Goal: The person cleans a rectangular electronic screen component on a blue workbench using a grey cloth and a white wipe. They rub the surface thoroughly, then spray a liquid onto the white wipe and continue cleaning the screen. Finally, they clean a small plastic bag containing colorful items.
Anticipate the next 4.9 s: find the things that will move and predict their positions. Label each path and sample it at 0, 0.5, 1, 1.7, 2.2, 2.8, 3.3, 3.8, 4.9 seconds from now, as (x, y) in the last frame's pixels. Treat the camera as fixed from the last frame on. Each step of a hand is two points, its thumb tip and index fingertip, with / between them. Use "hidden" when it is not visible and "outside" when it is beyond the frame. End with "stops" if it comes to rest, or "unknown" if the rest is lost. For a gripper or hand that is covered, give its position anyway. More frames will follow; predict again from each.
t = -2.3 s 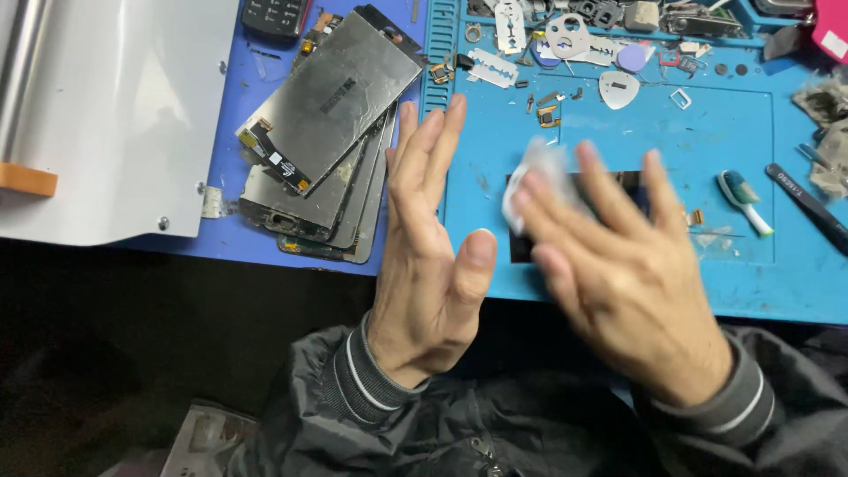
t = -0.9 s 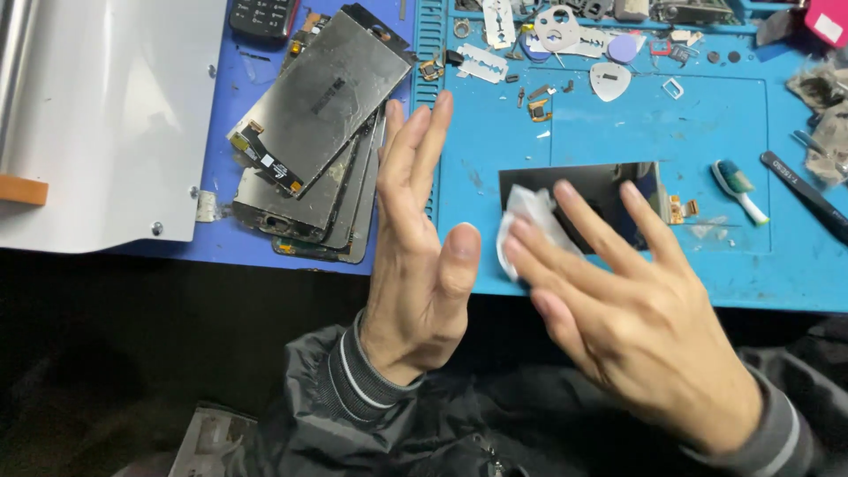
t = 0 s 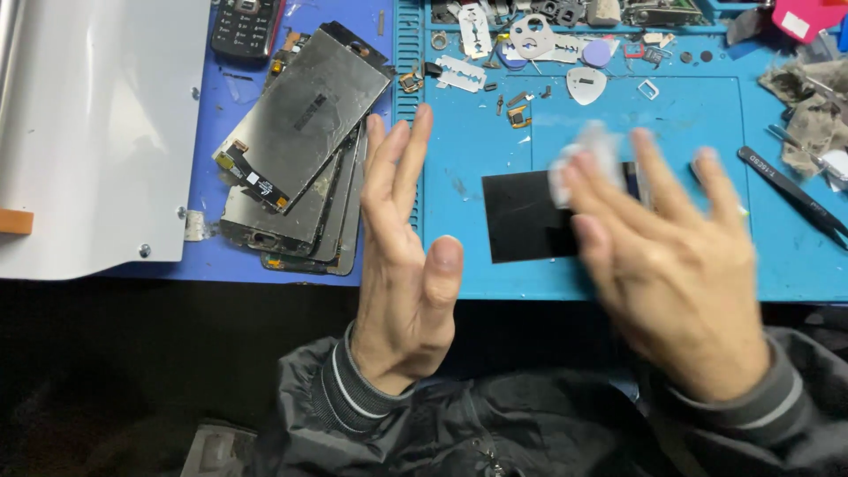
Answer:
crumpled white wipe: (587, 164) (609, 159) (512, 202) (606, 178) (614, 207) (651, 213) (640, 147) (627, 164) (526, 159)
left hand: (449, 244)/(408, 138) (456, 251)/(412, 137) (457, 247)/(413, 134) (461, 243)/(417, 135) (470, 239)/(424, 131) (478, 242)/(426, 134) (470, 246)/(425, 137) (464, 252)/(421, 136) (450, 257)/(407, 140)
right hand: (581, 221)/(560, 162) (592, 213)/(582, 163) (518, 274)/(484, 217) (607, 247)/(581, 185) (610, 291)/(583, 223) (657, 279)/(617, 224) (630, 204)/(612, 150) (619, 222)/(595, 172) (523, 212)/(501, 162)

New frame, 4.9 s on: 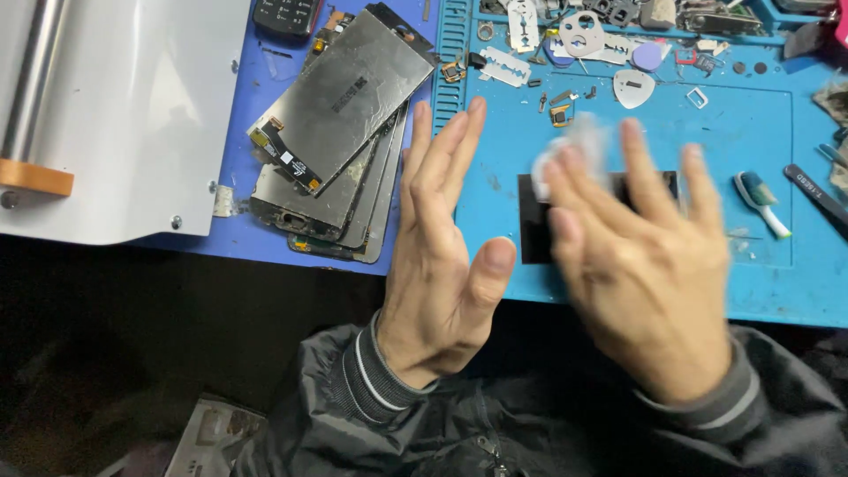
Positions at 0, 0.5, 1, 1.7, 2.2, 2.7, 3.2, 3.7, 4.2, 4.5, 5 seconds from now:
crumpled white wipe: (570, 156) (640, 159) (552, 180) (555, 174) (557, 195) (566, 218) (586, 229) (611, 228) (721, 281) outside outside
left hand: (502, 253)/(458, 127) (500, 249)/(456, 124) (505, 248)/(460, 122) (508, 255)/(466, 127) (508, 264)/(464, 129) (512, 266)/(468, 130) (515, 256)/(475, 132) (537, 261)/(487, 126) (559, 240)/(509, 138) (572, 236)/(574, 177) (578, 262)/(636, 141)
right hand: (562, 211)/(542, 158) (620, 218)/(606, 163) (547, 247)/(523, 192) (542, 249)/(525, 183) (549, 273)/(525, 210) (562, 298)/(535, 237) (587, 301)/(559, 241) (603, 301)/(576, 245) (780, 282)/(790, 253) outside outside

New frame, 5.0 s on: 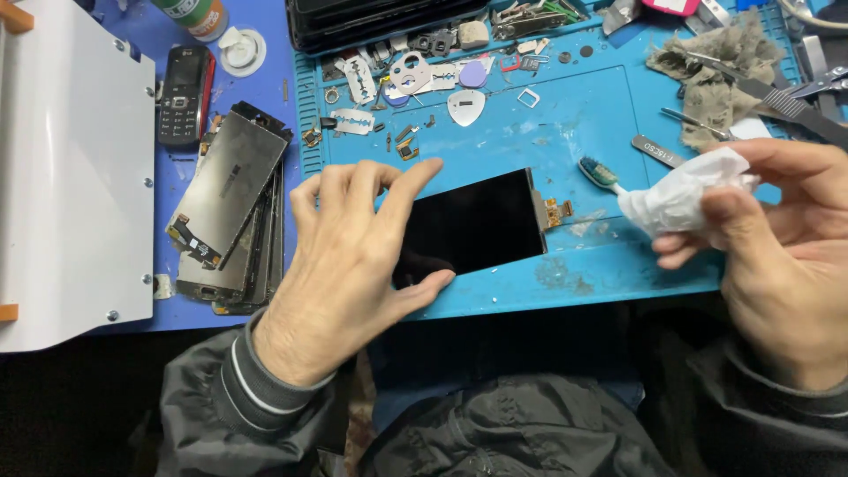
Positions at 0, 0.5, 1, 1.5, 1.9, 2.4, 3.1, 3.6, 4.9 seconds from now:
crumpled white wipe: (682, 196) (562, 237) (652, 285) (584, 293) (443, 229) (431, 279) (437, 282) (472, 221) (474, 229)
LCD panel with mirrored back and orange flex cable: (468, 228) (496, 271) (530, 216) (395, 203) (399, 199) (403, 194) (418, 207) (424, 208) (400, 195)
left hand: (445, 277)/(433, 167) (473, 295)/(471, 233) (274, 337)/(285, 218) (279, 173)/(404, 117) (300, 168)/(429, 129) (282, 169)/(424, 123) (313, 169)/(455, 139) (337, 164)/(455, 140) (301, 176)/(419, 128)
right hand: (714, 188)/(745, 152) (590, 227)/(570, 209) (707, 383)/(675, 288) (598, 322)/(596, 268) (483, 275)/(438, 236) (474, 354)/(421, 321) (487, 324)/(433, 295) (525, 265)/(467, 234) (518, 296)/(463, 243)

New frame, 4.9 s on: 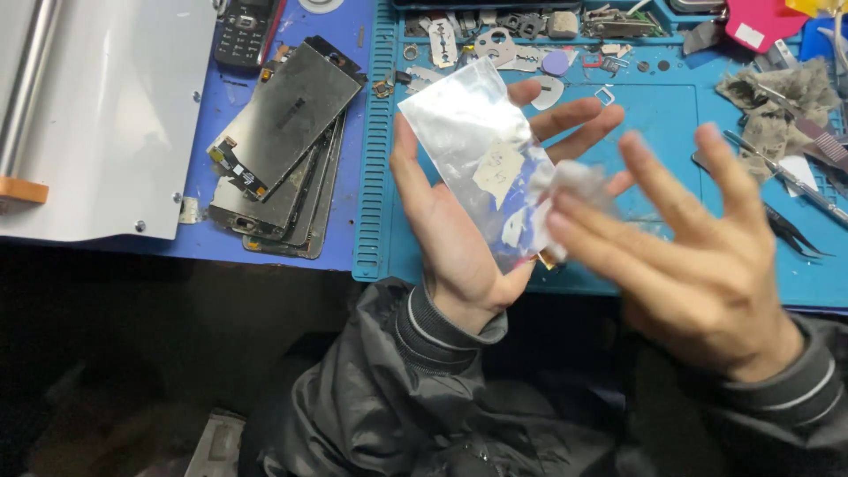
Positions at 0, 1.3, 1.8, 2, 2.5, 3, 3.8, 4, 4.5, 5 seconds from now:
crumpled white wipe: (572, 201) (598, 244) (559, 235) (553, 191) (559, 197) (601, 253) (564, 197) (575, 187) (574, 185) (561, 250)
LCD panel with mirrored back and orange flex cable: (482, 162) (513, 178) (490, 168) (518, 199) (516, 203) (448, 166) (545, 224) (563, 226) (558, 228) (568, 222)
left hand: (401, 120)/(537, 92) (427, 128)/(579, 112) (405, 146)/(547, 104) (447, 168)/(602, 125) (437, 177)/(592, 115) (331, 144)/(496, 84) (477, 160)/(628, 121) (483, 175)/(652, 131) (482, 167)/(649, 123) (497, 163)/(654, 135)
right hand: (614, 270)/(551, 215) (631, 272)/(625, 249) (611, 261)/(562, 228) (610, 205)/(566, 172) (626, 209)/(572, 176) (645, 258)/(604, 235) (625, 237)/(573, 197) (600, 208)/(572, 176) (602, 229)/(574, 165) (590, 293)/(541, 246)

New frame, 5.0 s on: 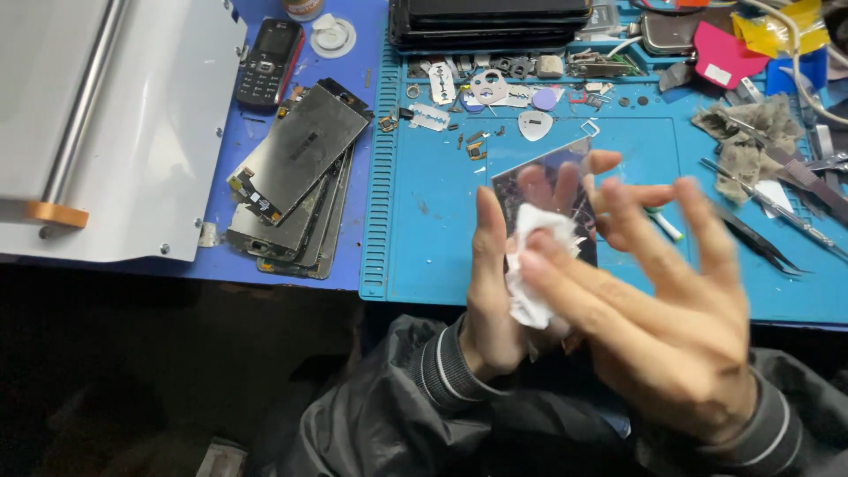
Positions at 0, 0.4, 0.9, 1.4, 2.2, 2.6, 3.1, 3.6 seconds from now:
crumpled white wipe: (538, 262) (547, 199) (533, 193) (540, 345) (656, 201) (641, 178) (653, 200) (620, 186)
LCD panel with mirrored back and orange flex cable: (547, 241) (556, 256) (558, 252) (523, 220) (539, 267) (548, 266) (549, 270) (583, 283)
left hand: (482, 190)/(618, 165) (494, 189)/(622, 169) (499, 193)/(622, 172) (447, 162)/(572, 139) (474, 196)/(617, 213) (482, 190)/(628, 190) (491, 199)/(614, 181) (542, 260)/(615, 188)
right hand: (564, 299)/(521, 259) (578, 239)/(528, 207) (527, 247)/(521, 208) (610, 353)/(547, 307) (715, 183)/(687, 166) (608, 234)/(644, 183) (666, 198)/(675, 191) (610, 198)/(632, 193)

